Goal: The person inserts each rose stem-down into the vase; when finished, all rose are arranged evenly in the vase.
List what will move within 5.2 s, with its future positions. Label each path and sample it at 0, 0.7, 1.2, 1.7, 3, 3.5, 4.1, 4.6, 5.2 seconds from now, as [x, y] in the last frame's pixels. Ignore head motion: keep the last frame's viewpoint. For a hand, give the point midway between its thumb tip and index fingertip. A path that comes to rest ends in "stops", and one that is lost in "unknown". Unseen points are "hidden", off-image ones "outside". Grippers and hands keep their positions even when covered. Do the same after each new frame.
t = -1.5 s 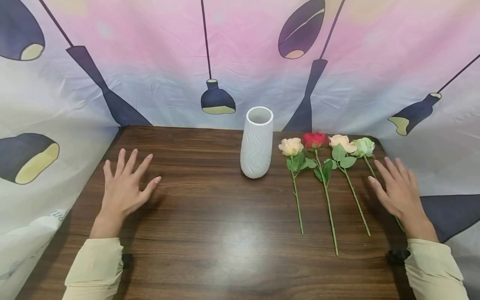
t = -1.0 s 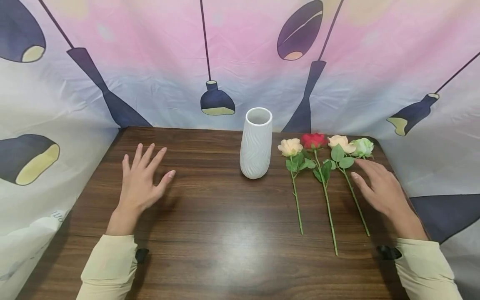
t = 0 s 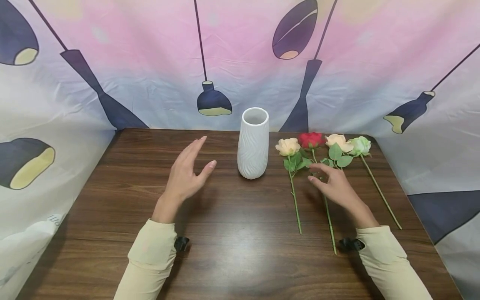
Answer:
peach rose with yellow centre: [287, 147] [287, 147] [287, 147] [277, 149] [308, 99] [341, 84] [382, 65] [403, 51] [413, 26]
left hand: [203, 149] [239, 127] [251, 120] stops
right hand: [304, 172] [290, 176] [286, 182] [289, 182] [293, 142] [301, 128] [321, 100] [332, 80] [336, 55]

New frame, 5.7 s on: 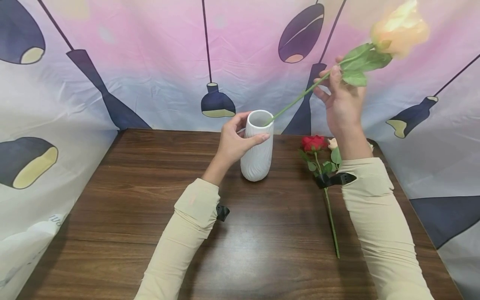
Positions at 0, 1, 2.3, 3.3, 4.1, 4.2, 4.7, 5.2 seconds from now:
peach rose with yellow centre: [399, 32] [362, 44] [316, 62] [286, 101] [259, 110] stops
right hand: [328, 60] [296, 80] [278, 94] [281, 94] [300, 116] [304, 121] [321, 149] [325, 170]

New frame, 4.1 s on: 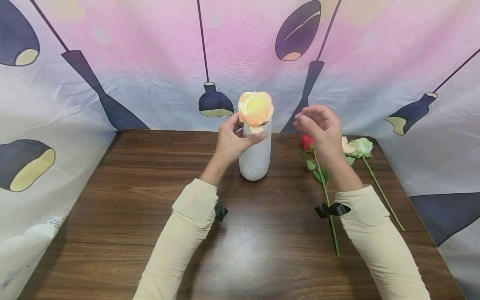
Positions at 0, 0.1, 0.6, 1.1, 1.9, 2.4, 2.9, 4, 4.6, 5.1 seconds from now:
red rose: [307, 142] [307, 142] [307, 142] [307, 142] [307, 142] [312, 143] [310, 137] [343, 108] [357, 93] [380, 77]
right hand: [297, 115] [302, 120] [319, 148] [323, 169] [317, 176] [314, 177] [315, 173] [325, 153] [326, 137] [332, 122]

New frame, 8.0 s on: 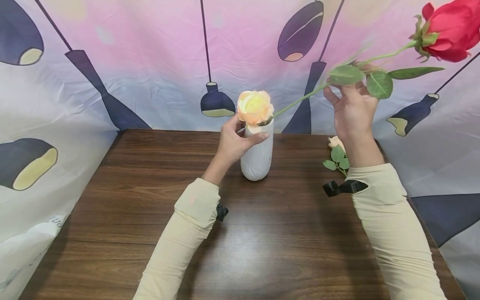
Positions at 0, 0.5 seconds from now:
red rose: [450, 32] [427, 22]
right hand: [342, 66] [323, 67]

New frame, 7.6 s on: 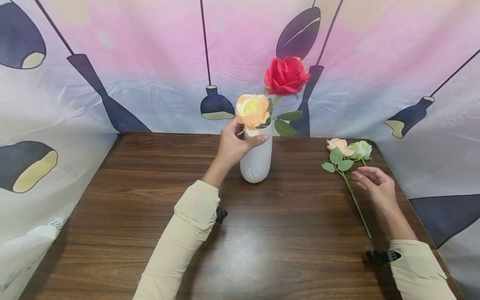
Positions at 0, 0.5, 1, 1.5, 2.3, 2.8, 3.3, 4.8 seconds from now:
pale peach rose: [340, 148] [340, 148] [340, 148] [340, 148] [341, 147] [329, 144] [330, 138] [347, 123]
right hand: [353, 172] [354, 181] [348, 184] [344, 186] [345, 185] [338, 182] [332, 177] [329, 167]

